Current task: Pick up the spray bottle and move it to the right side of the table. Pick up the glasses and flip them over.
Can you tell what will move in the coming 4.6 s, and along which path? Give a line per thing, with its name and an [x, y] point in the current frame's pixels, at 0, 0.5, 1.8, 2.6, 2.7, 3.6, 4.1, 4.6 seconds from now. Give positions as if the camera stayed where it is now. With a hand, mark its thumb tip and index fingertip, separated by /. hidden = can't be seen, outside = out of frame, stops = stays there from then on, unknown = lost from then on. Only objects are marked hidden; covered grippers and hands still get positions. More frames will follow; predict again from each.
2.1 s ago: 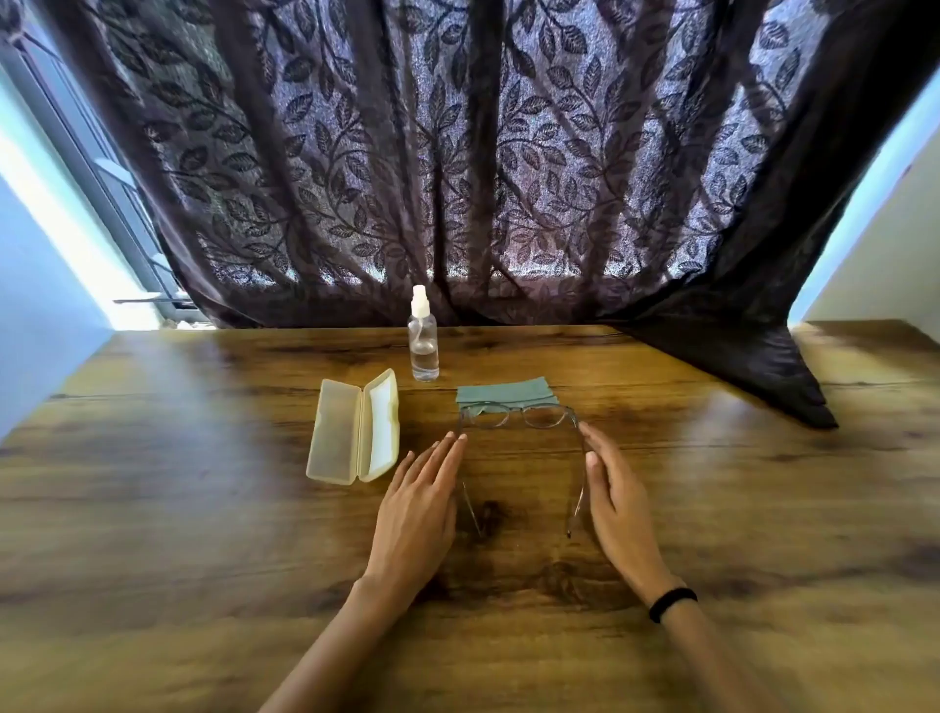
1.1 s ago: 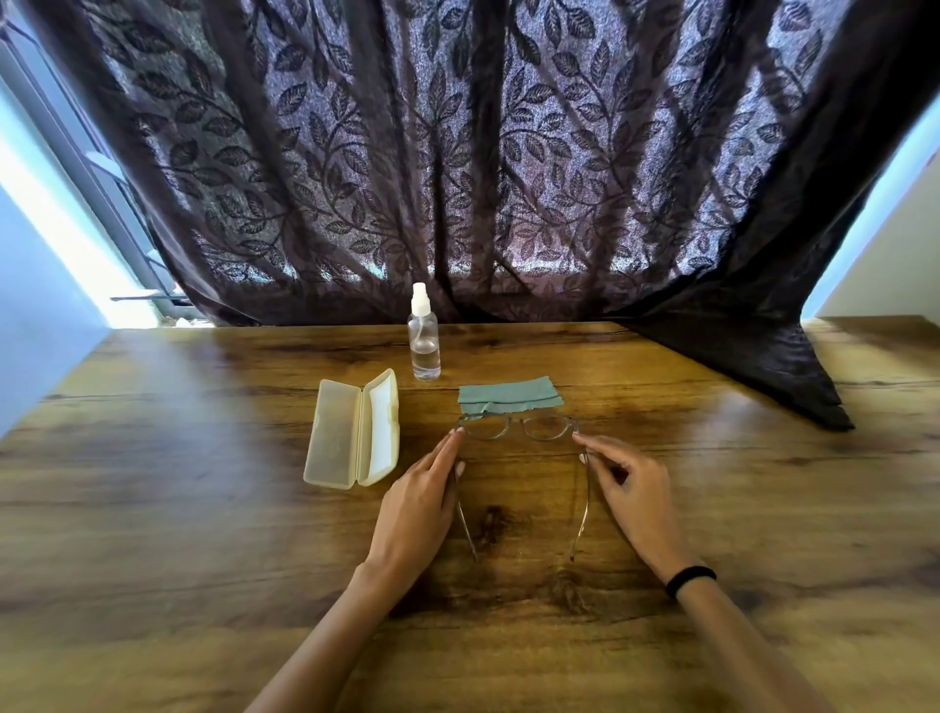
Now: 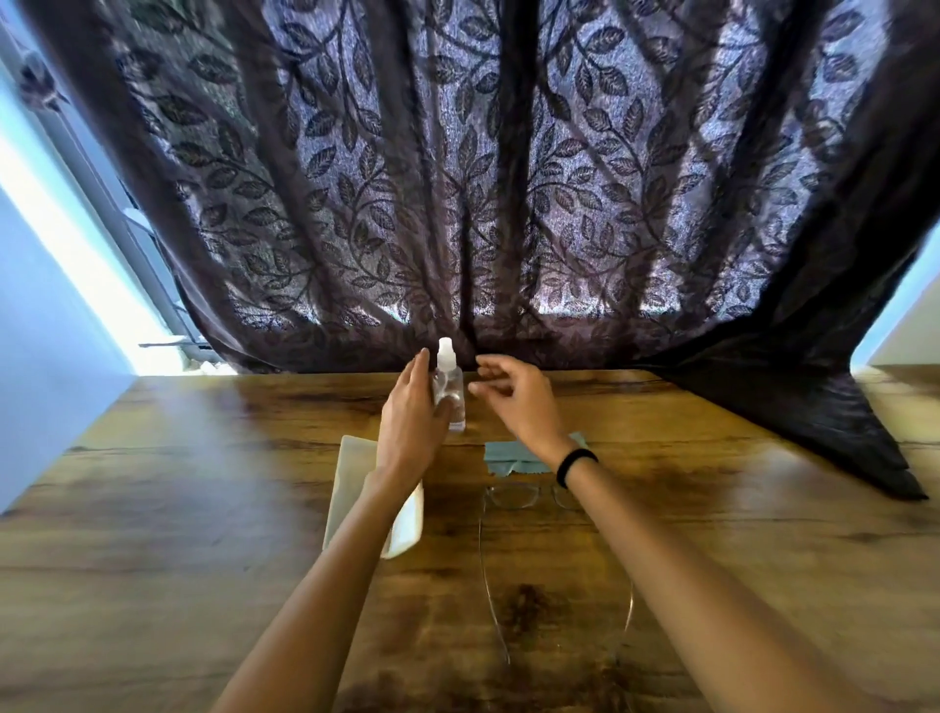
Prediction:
clear spray bottle with white cap: [448, 390] [458, 382] [733, 540] [731, 558] [731, 558] [731, 558] [731, 558] [731, 526]
thin-framed eyeglasses: [540, 494] [540, 494] [540, 494] [540, 494] [542, 490] [564, 381] [562, 376] [557, 374]
left hand: [449, 398]/[422, 347] [450, 387]/[451, 365] [685, 532]/[687, 477] [481, 516]/[494, 492] [488, 513]/[497, 492] [482, 374]/[497, 349] [470, 373]/[485, 366] [476, 383]/[485, 371]
right hand: [470, 384]/[477, 356] [450, 392]/[455, 368] [707, 532]/[737, 486] [612, 531]/[603, 490] [613, 527]/[604, 485] [667, 361]/[646, 355] [678, 386]/[681, 352] [682, 503]/[758, 442]

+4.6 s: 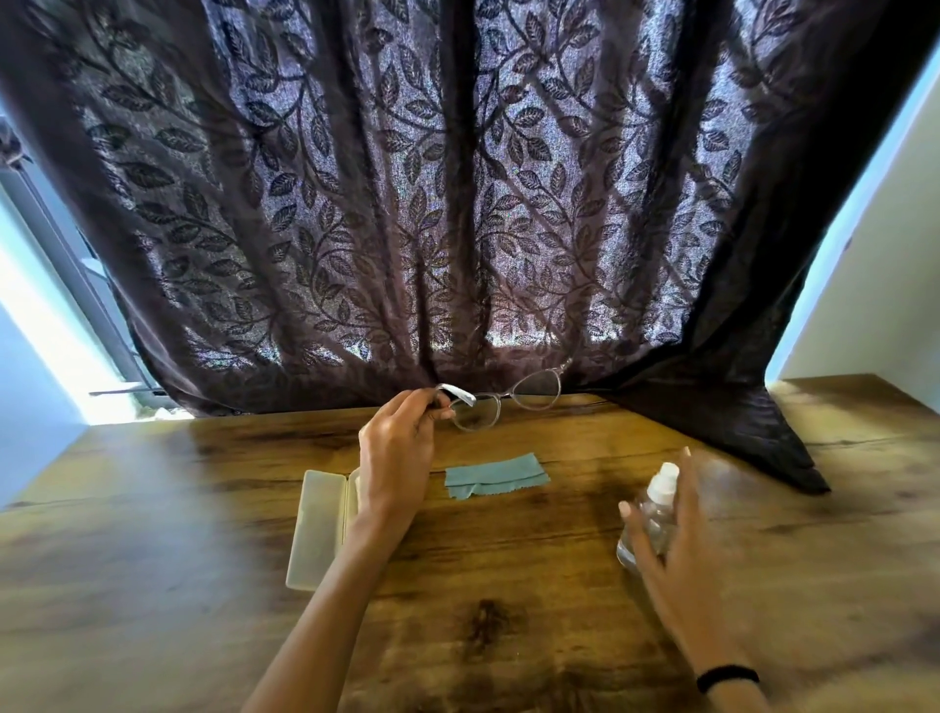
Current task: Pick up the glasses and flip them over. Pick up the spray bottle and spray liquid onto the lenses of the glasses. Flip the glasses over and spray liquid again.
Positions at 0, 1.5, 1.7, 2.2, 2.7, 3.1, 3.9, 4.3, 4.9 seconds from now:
clear spray bottle with white cap: [654, 519] [596, 474] [613, 471] [647, 502] [656, 498] stops
thin-framed eyeglasses: [505, 398] [488, 401] [490, 401] [491, 403] [496, 406] [495, 401] [506, 415] [513, 431] [503, 453]
left hand: [432, 410]/[440, 398] [412, 403]/[423, 390] [414, 405]/[423, 396] [409, 402]/[421, 394] [412, 405]/[423, 395] [416, 398]/[423, 385] [453, 399]/[444, 395] [508, 429]/[527, 380] [488, 410]/[489, 401]
right hand: [621, 508]/[678, 447] [559, 452]/[590, 392] [566, 453]/[632, 381] [606, 490]/[658, 449] [652, 423]/[668, 389] [577, 400]/[579, 369] [535, 394]/[538, 382] [526, 416]/[527, 405] [531, 413]/[524, 400]

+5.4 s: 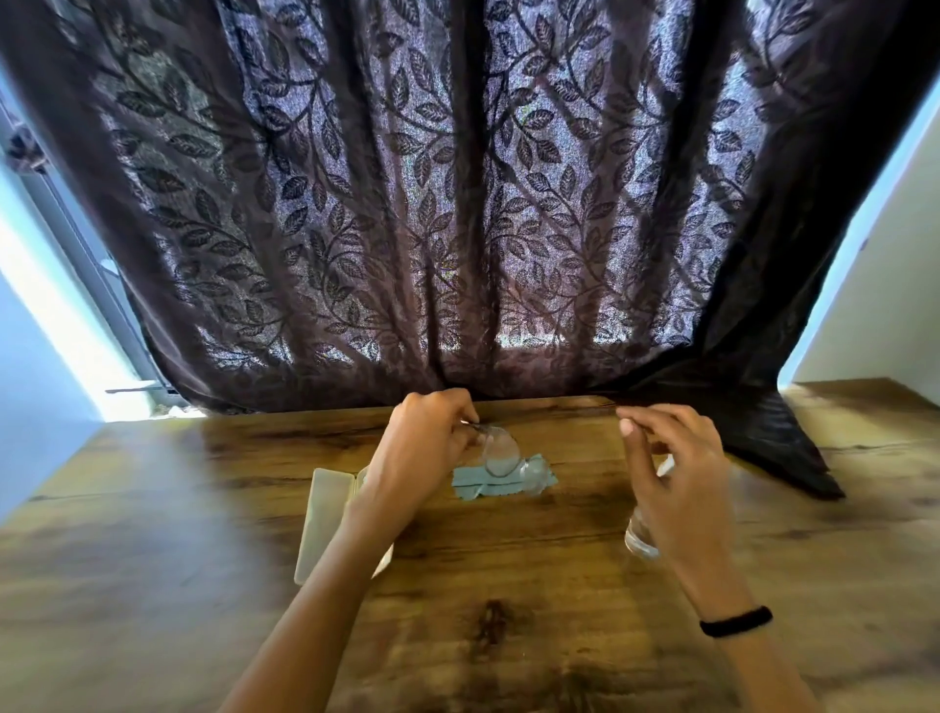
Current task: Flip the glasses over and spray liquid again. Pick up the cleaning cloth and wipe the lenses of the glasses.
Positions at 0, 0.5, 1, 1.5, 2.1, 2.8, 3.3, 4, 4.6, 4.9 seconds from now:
clear spray bottle with white cap: [642, 529] [660, 505] [583, 485] [578, 464] [670, 467] [671, 486] [650, 487] stops
thin-framed eyeglasses: [514, 460] [522, 419] [519, 406] [516, 405] [514, 405] [514, 412] [516, 413] [504, 417] [492, 422] [465, 398]
left hand: [472, 427]/[476, 425] [446, 426]/[459, 421] [448, 418]/[453, 420] [447, 411]/[451, 415] [448, 414]/[449, 415] [445, 419]/[449, 421] [452, 420]/[452, 421] [443, 432]/[443, 393] [426, 418]/[436, 417] [402, 406]/[413, 400]
right hand: [626, 419]/[620, 409] [640, 486]/[683, 437] [546, 462]/[558, 401] [542, 432]/[554, 382] [646, 432]/[716, 382] [638, 465]/[675, 445] [630, 398]/[628, 372] [569, 409]/[560, 398] [542, 411]/[557, 374] [544, 451]/[550, 455]

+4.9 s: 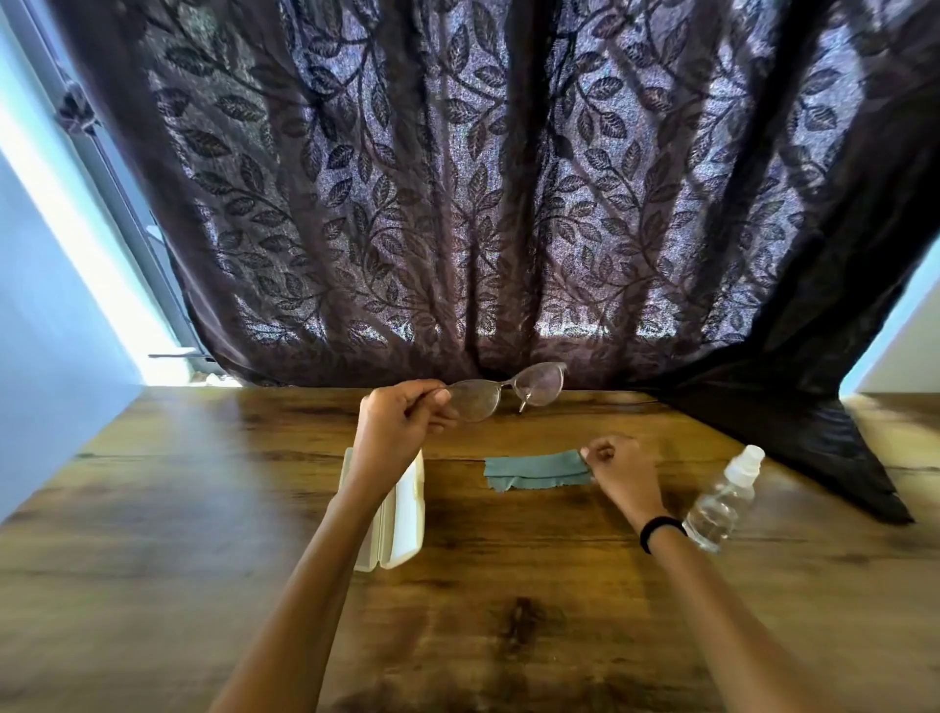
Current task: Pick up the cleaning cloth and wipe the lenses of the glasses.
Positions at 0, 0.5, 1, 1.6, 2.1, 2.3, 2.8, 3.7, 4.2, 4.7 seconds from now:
thin-framed eyeglasses: [507, 388] [500, 383] [497, 384] [500, 384] [518, 383] [542, 369] [533, 363] [535, 374] [540, 357] [526, 370]
teal cleaning cloth: [538, 470] [540, 468] [509, 467] [508, 473] [545, 383] [505, 367] [503, 373] [487, 385] [496, 366] [539, 408]
left hand: [440, 393]/[452, 387] [434, 389]/[446, 381] [432, 389]/[444, 381] [434, 388]/[445, 384] [457, 386]/[469, 382] [471, 383]/[484, 378] [461, 377]/[474, 369] [462, 374]/[478, 362] [470, 366]/[484, 359] [459, 370]/[474, 367]
right hand: [581, 447]/[587, 451] [570, 452]/[588, 460] [496, 448]/[502, 439] [509, 471]/[524, 466] [554, 382]/[561, 356] [511, 390]/[510, 357] [514, 412]/[502, 371] [492, 416]/[473, 385] [512, 399]/[487, 368] [559, 399]/[549, 371]

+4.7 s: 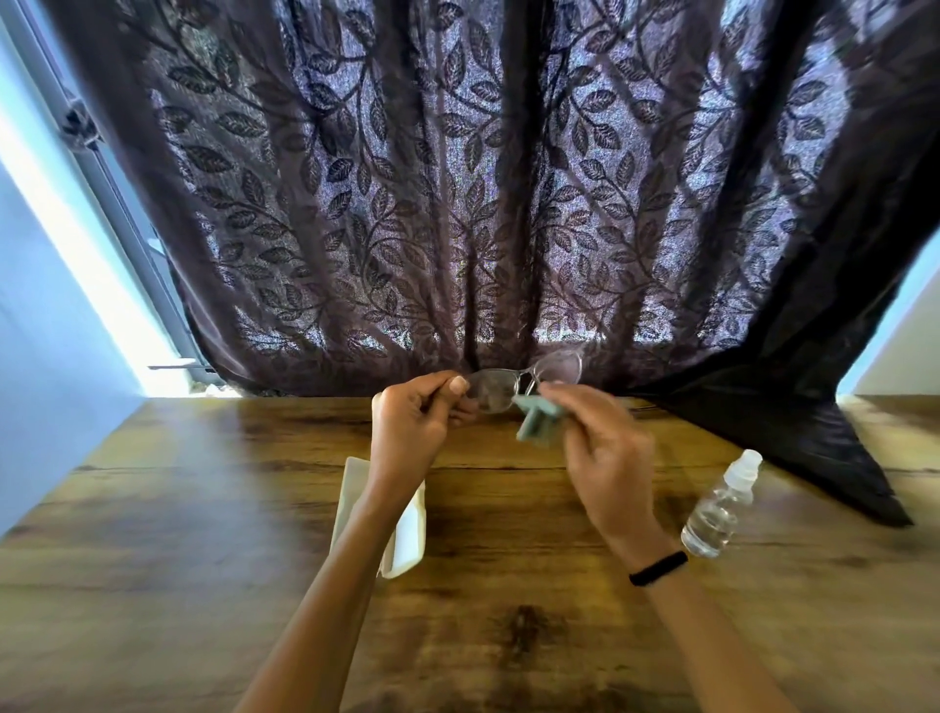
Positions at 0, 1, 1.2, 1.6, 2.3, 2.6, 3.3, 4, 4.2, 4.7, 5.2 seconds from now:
teal cleaning cloth: [539, 416] [582, 352] [558, 359] [582, 346] [576, 357] [553, 379] [558, 373] [526, 389] [535, 423] [558, 513] [574, 534]
left hand: [459, 378]/[474, 376] [466, 374]/[481, 375] [468, 373]/[484, 375] [466, 378]/[484, 379] [461, 367]/[481, 374] [460, 375]/[478, 376] [460, 376]/[478, 376] [463, 378]/[478, 376] [454, 374]/[471, 375] [448, 388]/[463, 389] [450, 394]/[466, 396]
right hand: [558, 407]/[548, 379] [576, 384]/[574, 350] [553, 397]/[540, 364] [579, 378]/[575, 344] [568, 391]/[567, 357] [552, 414]/[547, 383] [555, 411]/[547, 380] [526, 433]/[511, 397] [539, 454]/[525, 419] [556, 486]/[555, 484] [583, 422]/[583, 397]

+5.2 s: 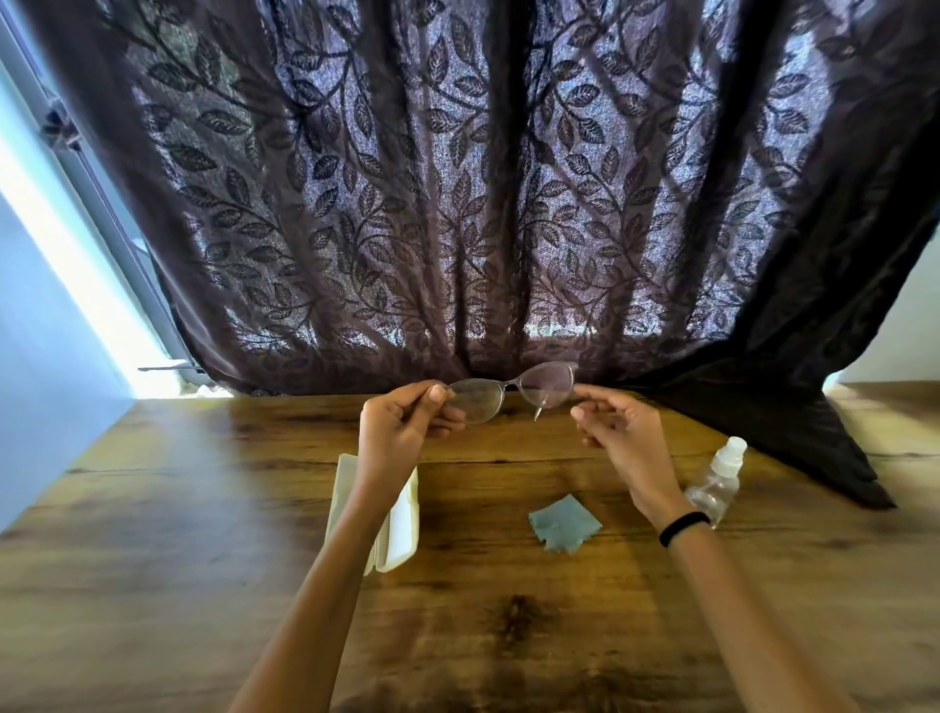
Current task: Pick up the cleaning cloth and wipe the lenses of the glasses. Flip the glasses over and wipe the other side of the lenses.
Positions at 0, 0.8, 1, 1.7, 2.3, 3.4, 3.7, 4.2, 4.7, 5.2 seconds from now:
thin-framed eyeglasses: [511, 388] [490, 393] [490, 408] [496, 432] [483, 397] [501, 392] [510, 380] [498, 382] [504, 382] [493, 399]
teal cleaning cloth: [564, 523] [564, 523] [564, 523] [564, 523] [555, 529] [470, 409] [479, 392] [478, 409] [470, 416] [556, 386]
left hand: [440, 388]/[456, 389] [424, 385]/[429, 381] [480, 386]/[477, 362] [465, 420]/[465, 405] [422, 409]/[425, 392] [432, 397]/[433, 383] [440, 388]/[444, 368] [434, 389]/[431, 373] [434, 395]/[433, 377] [434, 405]/[434, 388]
right hand: [572, 414]/[572, 389] [577, 380]/[573, 372] [569, 382]/[564, 380] [563, 369]/[567, 345] [546, 513]/[566, 504] [495, 444]/[473, 429] [484, 428]/[474, 388] [497, 436]/[475, 412] [471, 437]/[457, 411] [555, 388]/[550, 364]

